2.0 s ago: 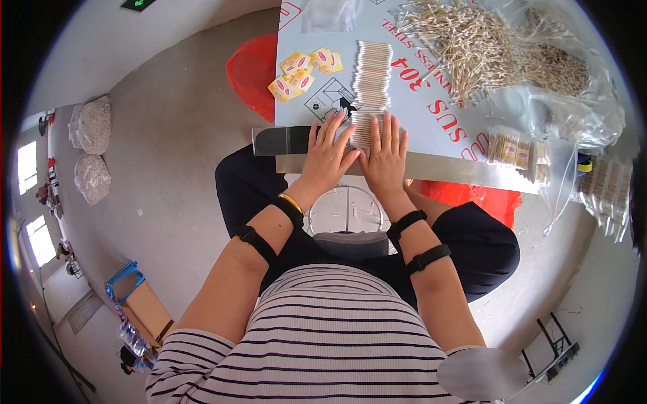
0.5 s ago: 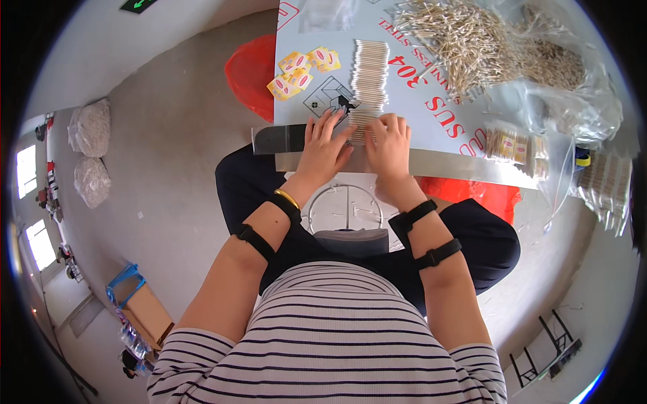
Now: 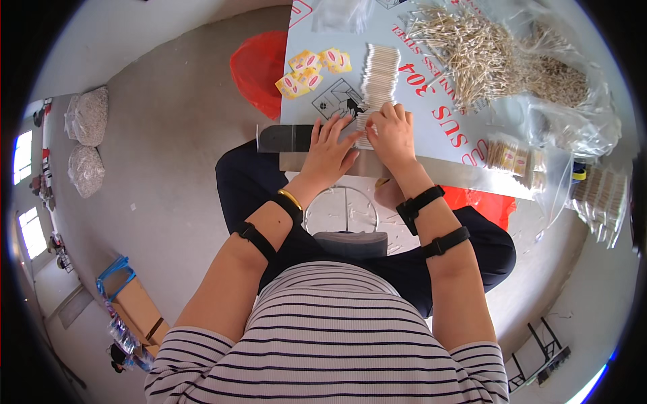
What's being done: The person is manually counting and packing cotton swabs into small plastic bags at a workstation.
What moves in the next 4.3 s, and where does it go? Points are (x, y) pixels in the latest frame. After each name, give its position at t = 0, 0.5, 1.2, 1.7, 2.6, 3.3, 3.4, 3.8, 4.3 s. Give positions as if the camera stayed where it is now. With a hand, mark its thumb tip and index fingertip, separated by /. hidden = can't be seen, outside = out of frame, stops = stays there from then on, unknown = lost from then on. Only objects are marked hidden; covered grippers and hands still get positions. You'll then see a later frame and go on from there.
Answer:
left hand: (356, 152)/(362, 132) (354, 141)/(345, 124) (358, 207)/(366, 197) (350, 199)/(365, 187) (338, 175)/(338, 159) (338, 182)/(338, 167) (338, 181)/(337, 167) (337, 173)/(328, 165) (336, 171)/(328, 158)
right hand: (370, 128)/(370, 124) (369, 132)/(370, 129) (382, 221)/(388, 222) (517, 256)/(519, 250) (373, 165)/(372, 149) (378, 152)/(372, 142) (379, 152)/(371, 141) (381, 148)/(371, 137) (381, 139)/(373, 129)

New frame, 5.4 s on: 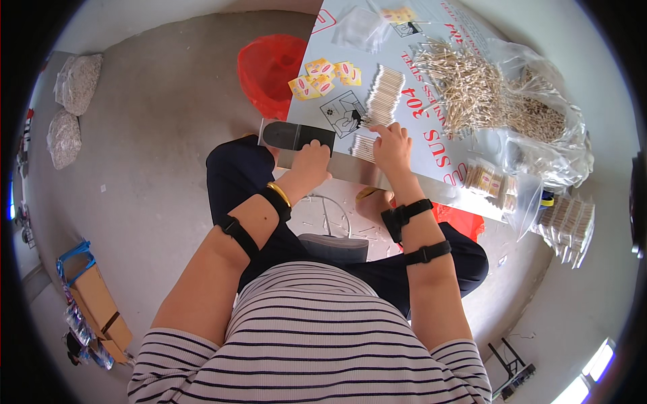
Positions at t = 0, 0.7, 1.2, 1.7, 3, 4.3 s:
single cotton swab: hidden hidden hidden hidden (364, 164) (388, 143)
left hand: (327, 178)/(321, 157) (327, 177)/(322, 159) (327, 178)/(321, 157) (327, 179)/(322, 158) (355, 166)/(354, 162) (341, 178)/(339, 162)
right hand: (378, 141)/(372, 131) (377, 147)/(369, 141) (381, 137)/(373, 130) (375, 143)/(368, 139) (373, 171)/(372, 166) (381, 144)/(382, 141)

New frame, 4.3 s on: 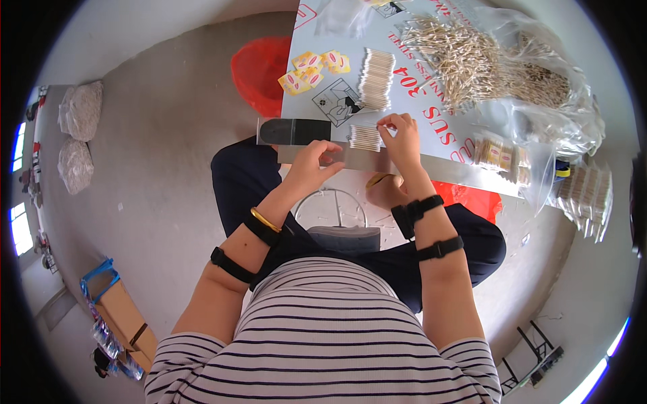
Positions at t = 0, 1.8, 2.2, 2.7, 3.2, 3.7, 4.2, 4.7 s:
right hand: (380, 128)/(381, 124) (365, 130)/(367, 124) (365, 134)/(368, 124) (365, 137)/(367, 123) (366, 138)/(367, 122) (366, 141)/(366, 121) (366, 155)/(374, 123) (360, 153)/(379, 123)

